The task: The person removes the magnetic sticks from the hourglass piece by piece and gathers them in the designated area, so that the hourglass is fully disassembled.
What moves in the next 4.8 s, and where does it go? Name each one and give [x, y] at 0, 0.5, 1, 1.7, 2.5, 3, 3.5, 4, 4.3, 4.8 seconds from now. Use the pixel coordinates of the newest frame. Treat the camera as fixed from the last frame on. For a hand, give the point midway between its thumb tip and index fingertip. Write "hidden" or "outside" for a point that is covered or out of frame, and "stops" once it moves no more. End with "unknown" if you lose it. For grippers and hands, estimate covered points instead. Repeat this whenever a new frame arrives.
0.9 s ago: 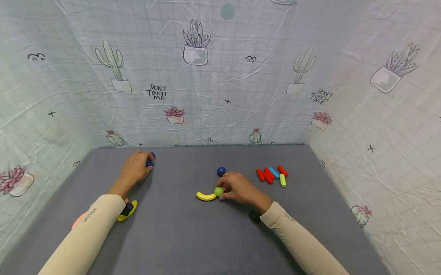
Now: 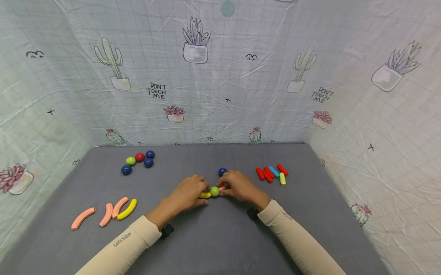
yellow curved magnetic stick: [205, 196] [200, 198] [164, 197] [154, 201] [139, 208] stops
green magnetic ball: [215, 192] [214, 192] [214, 193] [202, 197] [193, 196] [171, 166] [164, 158] stops
pink curved magnetic stick: [223, 187] [222, 189] [224, 187] [215, 195] [206, 200] [204, 203] [201, 205] [199, 207] [202, 206] [185, 202]
blue magnetic ball: [223, 172] [224, 173] [225, 174] [221, 181] [219, 190] [217, 197] [214, 199] stops
left hand: [206, 198] [204, 199] [169, 198] [162, 195] [197, 198] [174, 168] [165, 159] [195, 186] [204, 205] [189, 203]
right hand: [217, 193] [215, 194] [222, 179] [216, 186] [213, 194] [213, 200] [211, 203] stops

